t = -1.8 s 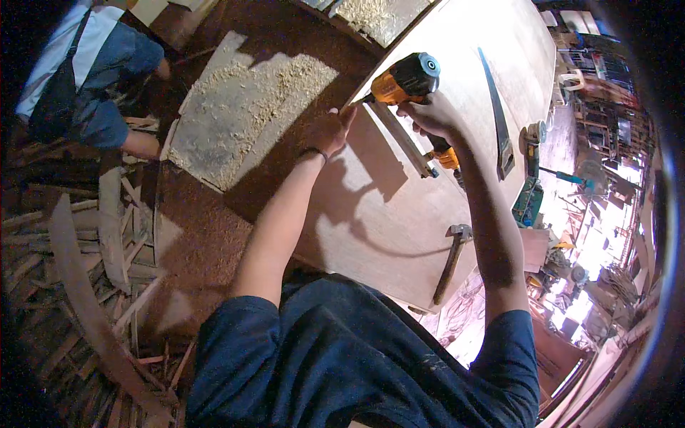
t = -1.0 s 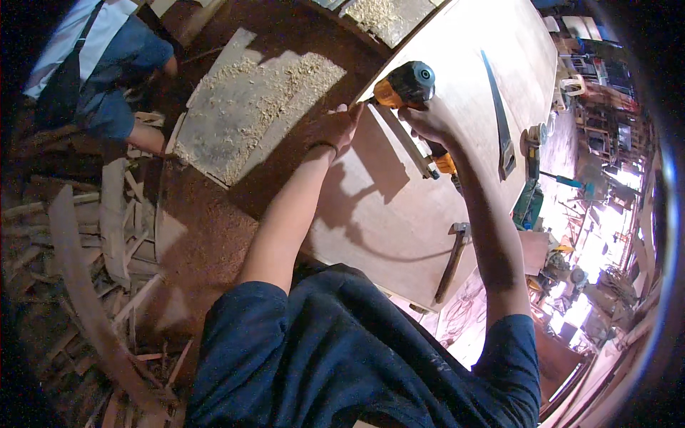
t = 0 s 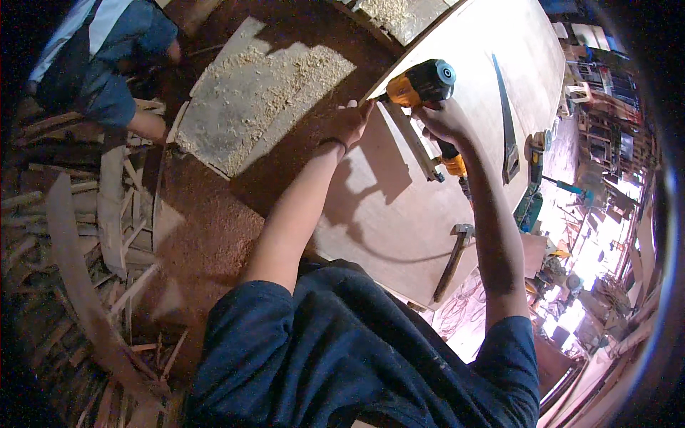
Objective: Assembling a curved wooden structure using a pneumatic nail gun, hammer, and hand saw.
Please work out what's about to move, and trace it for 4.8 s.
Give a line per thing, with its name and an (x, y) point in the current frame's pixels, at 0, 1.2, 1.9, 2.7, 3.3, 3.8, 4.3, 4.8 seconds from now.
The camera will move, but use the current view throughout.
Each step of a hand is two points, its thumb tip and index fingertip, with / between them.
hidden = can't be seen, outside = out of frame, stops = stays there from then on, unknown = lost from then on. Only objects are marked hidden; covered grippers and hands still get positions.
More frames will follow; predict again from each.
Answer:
orange and black pneumatic nail gun: (423, 111) (431, 156) stops
claw hammer with wooden handle: (453, 258) (457, 257) (388, 227) (348, 228) (346, 262) (218, 283) (238, 230) (334, 305)
left hand: (369, 109)/(353, 111) (279, 217)/(265, 207) (325, 167)/(304, 154) (313, 161)/(311, 154) (305, 218)/(298, 211) (330, 223)/(309, 201) (312, 209)/(306, 202) (302, 201)/(301, 206)
right hand: (414, 108)/(416, 108) (456, 248)/(469, 236) (383, 218)/(388, 222) (353, 181)/(361, 195) (386, 196)/(392, 205) (310, 153)/(305, 148) (320, 154)/(309, 148) (420, 211)/(427, 196)

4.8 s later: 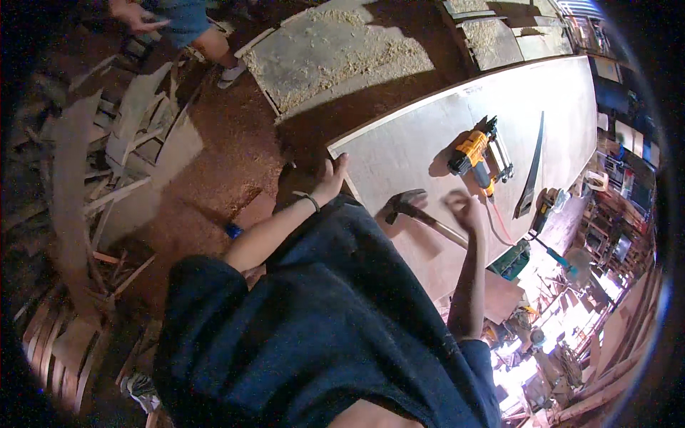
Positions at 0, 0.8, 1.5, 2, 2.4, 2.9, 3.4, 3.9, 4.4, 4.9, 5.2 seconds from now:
orange and black pneumatic nail gun: (478, 155) (444, 182) (386, 171) (389, 171) (388, 171) (399, 205) (383, 184) (393, 234) (407, 287) (419, 295) (405, 300)
left hand: (344, 158)/(335, 165) (357, 168)/(350, 152) (352, 156)/(337, 152) (352, 156)/(337, 147) (354, 158)/(340, 151) (354, 120)/(360, 123) (377, 141)/(363, 128) (377, 141)/(367, 126) (345, 117)/(341, 107) (456, 208)/(470, 194) (459, 194)/(473, 180)
right hand: (444, 207)/(453, 197) (440, 191)/(441, 191) (388, 183)/(388, 188) (390, 189)/(390, 190) (388, 188)/(389, 192) (394, 230)/(396, 227) (379, 205)/(380, 201) (388, 260)/(393, 242) (399, 301)/(404, 291) (410, 301)/(415, 289) (388, 310)/(400, 291)

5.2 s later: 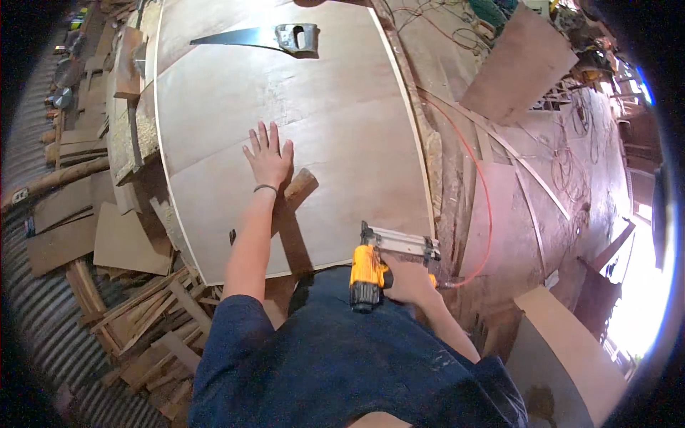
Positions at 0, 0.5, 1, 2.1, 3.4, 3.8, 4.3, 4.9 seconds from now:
orange and black pneumatic nail gun: (381, 267) (400, 205) (383, 230) (373, 219) stops
claw hammer with wooden handle: (280, 205) (280, 205) (280, 205) (276, 214) (488, 166) (445, 162) (436, 197) (469, 199)
left hand: (288, 141)/(271, 122) (290, 143)/(274, 123) (386, 119)/(382, 94) (392, 109)/(386, 88) (377, 113)/(373, 91) (379, 112)/(377, 90) (382, 113)/(380, 91) unknown
right hand: (388, 290)/(386, 256) (407, 223)/(411, 200) (388, 252)/(386, 225) (253, 248)/(253, 239) (470, 169)/(484, 160) (439, 163)/(446, 159) (435, 198)/(445, 196) (460, 197)/(468, 188)

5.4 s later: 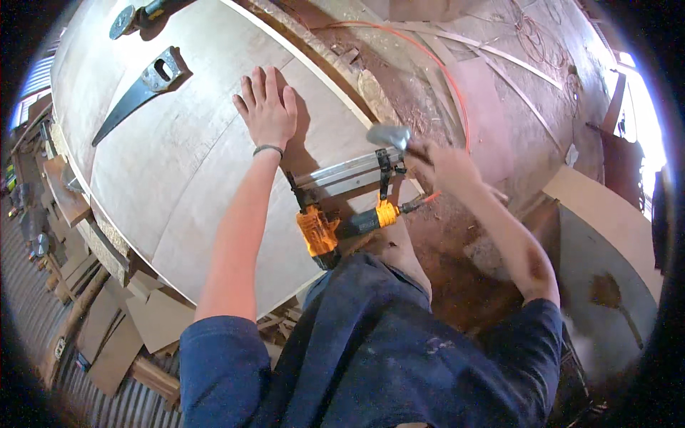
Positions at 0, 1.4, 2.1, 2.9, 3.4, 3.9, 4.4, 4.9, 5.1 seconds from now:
orange and black pneumatic nail gun: (338, 214) (333, 206) (294, 199) stops
claw hammer with wooden handle: (423, 156) (426, 281) (405, 249) (436, 206) (435, 200) (430, 168) (310, 118) (243, 95) (243, 95)
left hand: (287, 87)/(269, 66) (348, 157)/(338, 126) (378, 178)/(377, 155) (380, 176)/(376, 150) (374, 180)/(372, 156) (373, 232)/(360, 215) (381, 226)/(375, 218) (393, 222)/(387, 214) (387, 223)/(380, 215)
right hand: (416, 159)/(430, 154) (417, 272)/(418, 270) (399, 250)/(409, 248) (427, 219)/(437, 219) (428, 211)/(435, 198) (429, 182)/(434, 172) (323, 145)/(332, 119) (320, 194)/(272, 207) (319, 189)/(271, 210)

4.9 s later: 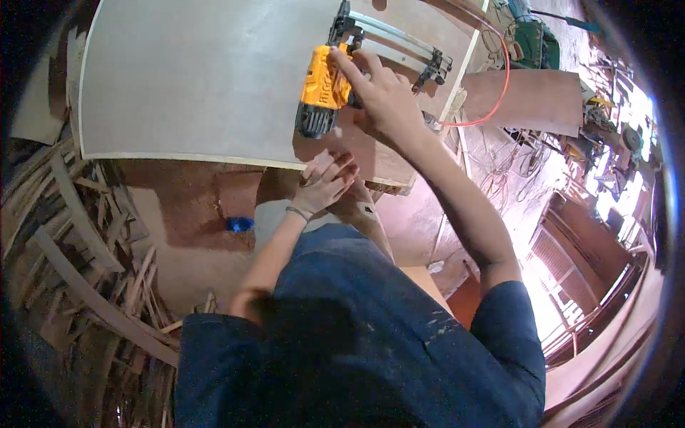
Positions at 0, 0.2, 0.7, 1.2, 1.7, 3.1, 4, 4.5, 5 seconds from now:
orange and black pneumatic nail gun: (348, 75) (347, 75) (467, 178) (461, 192) (463, 182) (440, 180) (426, 175) (379, 154) (350, 143)
left hand: (347, 181)/(354, 171) (347, 177)/(353, 166) (365, 165)/(334, 152) (358, 146)/(353, 161) (362, 146)/(348, 140) (266, 112)/(268, 103) (275, 115)/(274, 97) (262, 132)/(256, 121) (357, 143)/(336, 120)
right hand: (362, 100)/(331, 58) (357, 96)/(325, 58) (460, 190)/(458, 180) (454, 205)/(455, 195) (458, 198)/(453, 186) (434, 195)/(429, 182) (422, 195)/(413, 181) (377, 178)/(370, 161) (344, 168)/(345, 151)

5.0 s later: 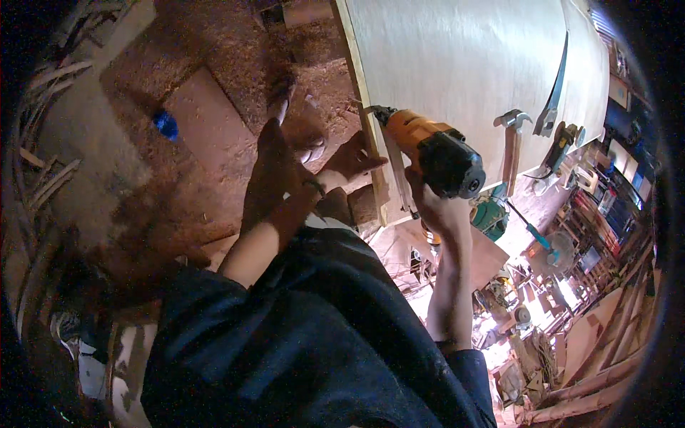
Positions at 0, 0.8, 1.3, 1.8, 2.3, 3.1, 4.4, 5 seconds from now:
orange and black pneumatic nail gun: (426, 158) (427, 74) (429, 6) outside outside outside (427, 253) (453, 243)
left hand: (382, 162)/(375, 133) (389, 172)/(382, 137) (390, 178)/(362, 184) (388, 178)/(371, 185) (389, 179)/(369, 178) (378, 183)/(362, 193) (284, 145)/(289, 134) (301, 152)/(303, 140)
right hand: (410, 167)/(413, 159) (408, 91)/(409, 95) (410, 8)/(410, 21) (404, 1)/(407, 14) outside outside (417, 263)/(424, 248) (442, 249)/(447, 238)

